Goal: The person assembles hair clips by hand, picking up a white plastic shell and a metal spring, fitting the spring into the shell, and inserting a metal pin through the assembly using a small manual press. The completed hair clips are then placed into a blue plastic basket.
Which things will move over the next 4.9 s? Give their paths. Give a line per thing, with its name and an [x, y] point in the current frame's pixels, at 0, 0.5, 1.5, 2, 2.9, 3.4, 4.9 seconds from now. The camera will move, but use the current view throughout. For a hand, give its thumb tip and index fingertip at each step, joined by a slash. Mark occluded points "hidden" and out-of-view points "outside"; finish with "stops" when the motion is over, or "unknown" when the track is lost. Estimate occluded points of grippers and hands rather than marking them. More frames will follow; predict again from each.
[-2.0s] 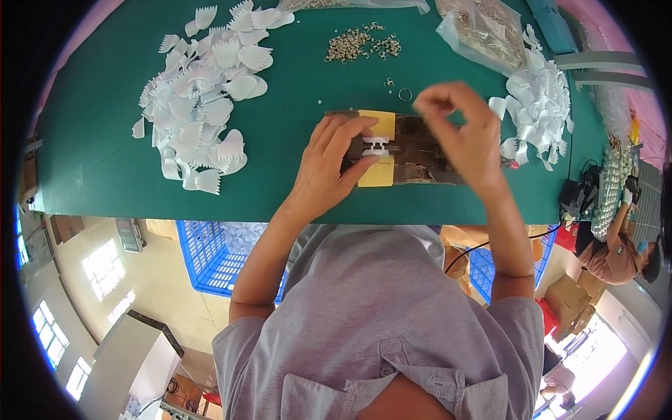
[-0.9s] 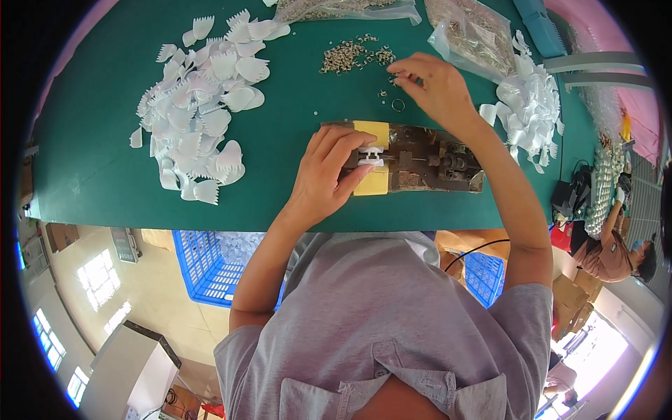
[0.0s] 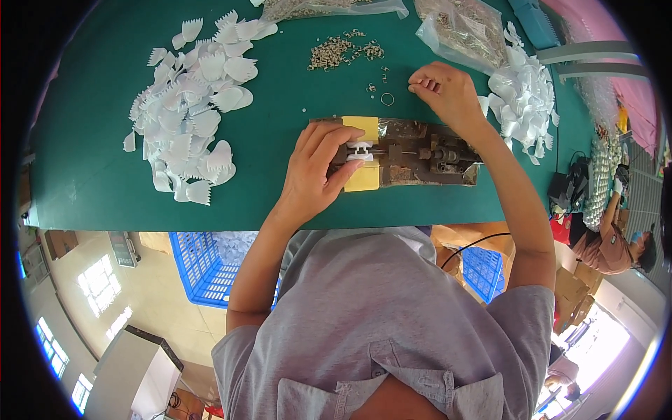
small metal spring: [411, 86] [362, 143] [357, 148] stops
left hand: [357, 161]/[356, 135] [355, 161]/[354, 137] [359, 157]/[354, 140] [356, 160]/[352, 147] stops
right hand: [413, 87]/[413, 81] [372, 139]/[379, 139] [365, 143]/[372, 132] [487, 110]/[486, 108] [425, 66]/[423, 59] [441, 32]/[439, 28] [421, 79]/[427, 76]

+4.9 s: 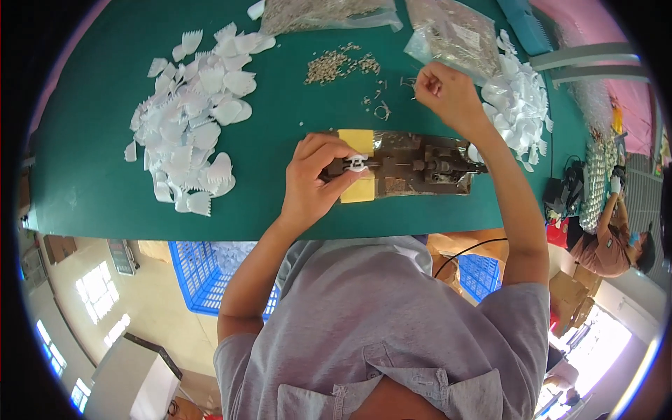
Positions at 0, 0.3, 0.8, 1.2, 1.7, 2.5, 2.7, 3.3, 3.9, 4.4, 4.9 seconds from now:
white plastic clip shell: hidden hidden hidden [221, 167] [221, 167] [228, 169] [225, 167] [367, 175] [359, 171] stops
white plastic clip shell: hidden [473, 115] [473, 115] [473, 115] [473, 115] [473, 115] [473, 115] [444, 117] [362, 145] [354, 159] [358, 160]
red-handled press lever: [488, 170] [488, 170] [488, 170] [511, 173] [498, 170] [500, 170] [486, 170] stops
left hand: [354, 171]/[349, 158] [359, 174]/[353, 157] [360, 171]/[356, 158] [359, 169]/[355, 156] [366, 179]/[356, 163] [232, 166]/[225, 147] [220, 159]/[215, 137] [347, 189]/[362, 178] [352, 172]/[342, 144] [352, 176]/[346, 144] [349, 177]/[348, 146]
right hand: [416, 91]/[422, 88] [376, 162]/[373, 152] [489, 155]/[490, 144] [540, 153]/[527, 164] [540, 144]/[530, 158] [525, 145]/[516, 154] [486, 132]/[488, 122] [443, 124]/[440, 112] [373, 150]/[364, 139] [366, 164]/[362, 157] [369, 171]/[370, 155]

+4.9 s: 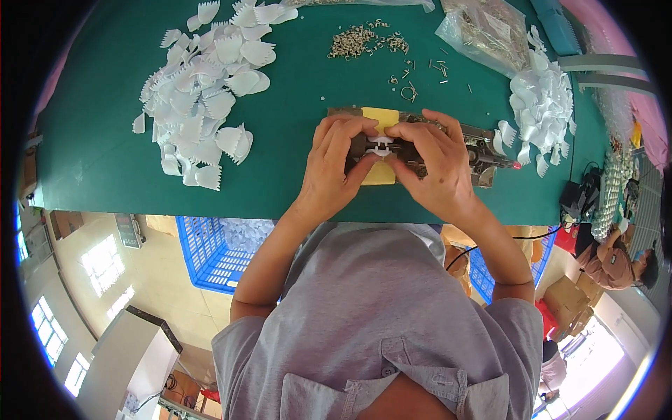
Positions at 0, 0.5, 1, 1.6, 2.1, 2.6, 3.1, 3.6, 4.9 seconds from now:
thin metal pin: hidden hidden hidden [469, 88] [463, 88] [394, 144] [396, 146] [396, 146] hidden
right hand: [391, 153]/[394, 137] [389, 143]/[389, 137] [390, 155]/[391, 147] [468, 102]/[470, 97] [465, 92]/[469, 90] [404, 146]/[406, 138] [411, 147]/[418, 133] [414, 75]/[414, 73] [383, 137]/[391, 133]

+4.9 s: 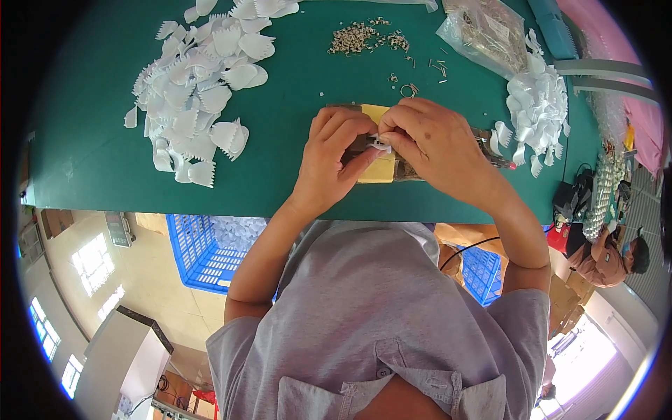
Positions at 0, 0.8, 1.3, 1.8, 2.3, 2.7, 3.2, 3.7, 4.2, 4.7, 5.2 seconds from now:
white plastic clip shell: [376, 138] [377, 135] [396, 95] [394, 118] [375, 136] stops
small metal spring: hidden hidden hidden hidden hidden hidden hidden [375, 86] [364, 90] [381, 138] [381, 141]
left hand: [373, 153]/[372, 133] [371, 151]/[370, 130] [373, 147]/[364, 102] [374, 149]/[364, 101] [370, 148]/[364, 101] [371, 150]/[366, 112] [370, 150]/[363, 117] [372, 152]/[362, 117] [372, 150]/[365, 117] [372, 150]/[372, 133] [374, 156]/[372, 137]
right hand: [383, 135]/[391, 131] [391, 142]/[394, 134] [418, 97]/[419, 95] [410, 120]/[417, 116] [386, 137]/[389, 137] [375, 103]/[373, 99] [379, 85]/[380, 80] [385, 85]/[389, 83] [371, 87]/[372, 84] [391, 134]/[394, 132] [390, 146]/[391, 143]

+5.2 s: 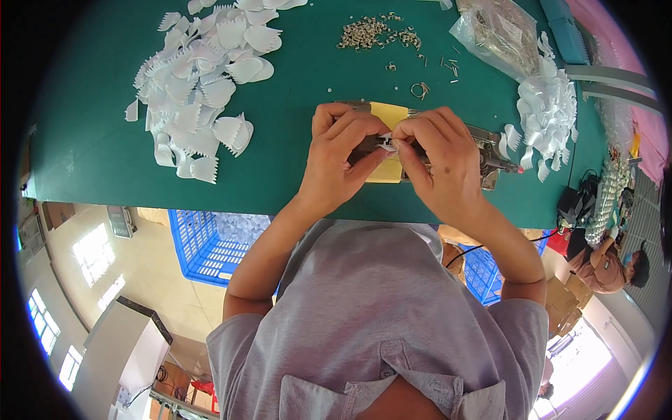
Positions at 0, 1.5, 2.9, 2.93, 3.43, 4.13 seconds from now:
white plastic clip shell: [386, 147] [379, 143] [404, 157] [404, 164] hidden hidden
white plastic clip shell: [386, 136] [379, 136] [405, 144] [404, 152] hidden hidden
white plastic clip shell: hidden hidden hidden hidden [383, 173] [385, 155]
white plastic clip shell: hidden [525, 144] [525, 144] [525, 144] [515, 136] [409, 111]
left hand: [382, 155]/[381, 135] [387, 150]/[377, 136] [380, 191]/[390, 176] [379, 192]/[392, 169] [367, 179]/[385, 170] [371, 160]/[386, 151]
right hand: [398, 146]/[401, 142] [552, 146]/[527, 145] [414, 153]/[398, 166] [410, 163]/[395, 177] [516, 141]/[518, 123] [405, 113]/[412, 99]

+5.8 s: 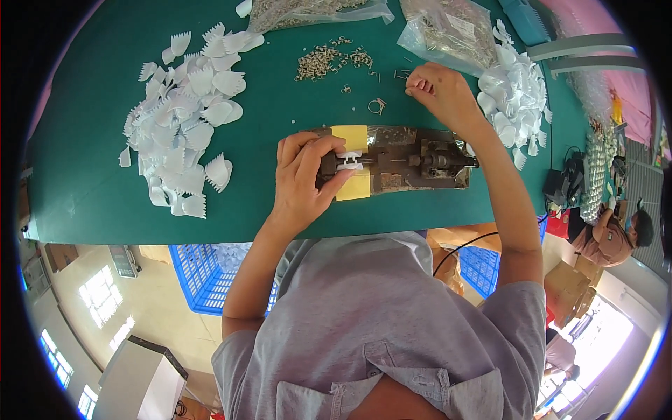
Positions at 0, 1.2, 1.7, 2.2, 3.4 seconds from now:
right hand: [414, 89]/[413, 85] [377, 162]/[378, 151] [392, 97]/[392, 92] [393, 101]/[398, 99] [387, 68]/[389, 65]

